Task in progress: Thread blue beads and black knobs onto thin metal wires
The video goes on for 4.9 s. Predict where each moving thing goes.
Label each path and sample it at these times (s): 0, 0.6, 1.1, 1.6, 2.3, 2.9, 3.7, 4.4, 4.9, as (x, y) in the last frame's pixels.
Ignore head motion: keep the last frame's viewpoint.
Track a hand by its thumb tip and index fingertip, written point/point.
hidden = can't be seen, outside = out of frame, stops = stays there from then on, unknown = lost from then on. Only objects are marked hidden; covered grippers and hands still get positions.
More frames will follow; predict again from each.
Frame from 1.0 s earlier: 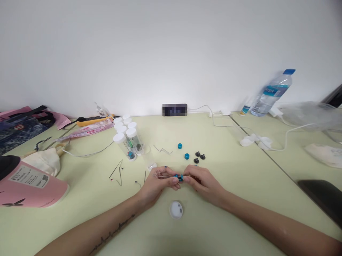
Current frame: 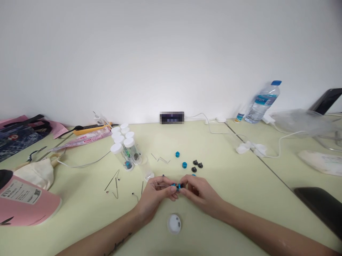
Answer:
right hand: (181, 189)/(181, 190) (181, 188)/(185, 193) (181, 189)/(186, 197) (185, 192)/(180, 184) (183, 191)/(184, 194) (182, 191)/(184, 195) (183, 189)/(189, 198) (183, 185)/(189, 200) (180, 191)/(183, 190)

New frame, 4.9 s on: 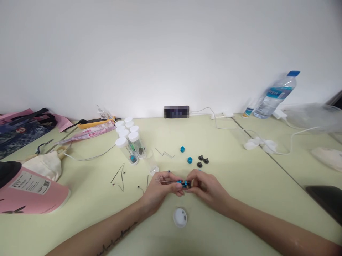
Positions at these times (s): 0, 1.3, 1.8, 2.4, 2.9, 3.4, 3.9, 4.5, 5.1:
right hand: (187, 187)/(189, 185) (187, 186)/(191, 189) (188, 184)/(192, 193) (187, 187)/(190, 188) (191, 179)/(187, 185) (192, 178)/(189, 187) (187, 185)/(190, 188) (187, 184)/(188, 186) (188, 186)/(190, 189)

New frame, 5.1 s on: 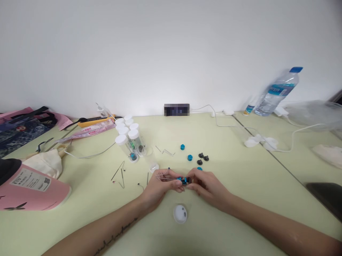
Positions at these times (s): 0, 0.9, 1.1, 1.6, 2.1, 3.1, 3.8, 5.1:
right hand: (188, 183)/(191, 186) (188, 183)/(192, 189) (187, 186)/(189, 184) (187, 185)/(189, 186) (187, 181)/(191, 186) (187, 185)/(190, 183) (187, 185)/(189, 182) (187, 185)/(189, 179)

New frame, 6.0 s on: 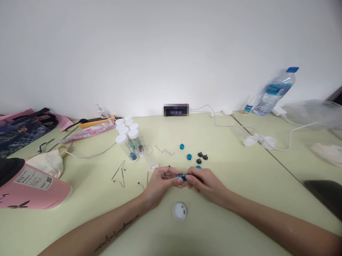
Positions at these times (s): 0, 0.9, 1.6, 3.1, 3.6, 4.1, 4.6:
right hand: (187, 175)/(189, 185) (191, 171)/(189, 182) (187, 176)/(188, 182) (187, 176)/(187, 182) (186, 179)/(187, 173) (186, 178)/(187, 183) (188, 175)/(188, 179)

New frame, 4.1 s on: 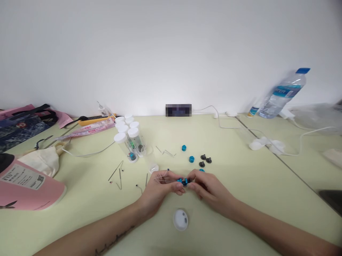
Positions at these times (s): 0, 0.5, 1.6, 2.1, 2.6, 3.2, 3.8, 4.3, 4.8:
right hand: (188, 182)/(189, 187) (191, 179)/(190, 183) (198, 173)/(193, 185) (200, 174)/(191, 183) (201, 175)/(192, 185) (196, 175)/(201, 194) (191, 185)/(188, 177) (191, 183)/(189, 181) (191, 179)/(193, 188)

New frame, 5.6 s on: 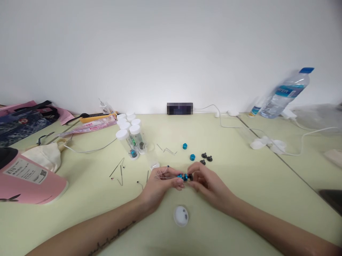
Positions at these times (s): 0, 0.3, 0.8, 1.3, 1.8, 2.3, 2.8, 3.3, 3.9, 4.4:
right hand: (190, 179)/(191, 179) (193, 175)/(192, 184) (193, 176)/(196, 192) (200, 171)/(191, 179) (200, 172)/(190, 181) (201, 171)/(190, 179) (203, 169)/(190, 174) (202, 168)/(193, 180) (190, 181)/(188, 178) (189, 180)/(196, 189)

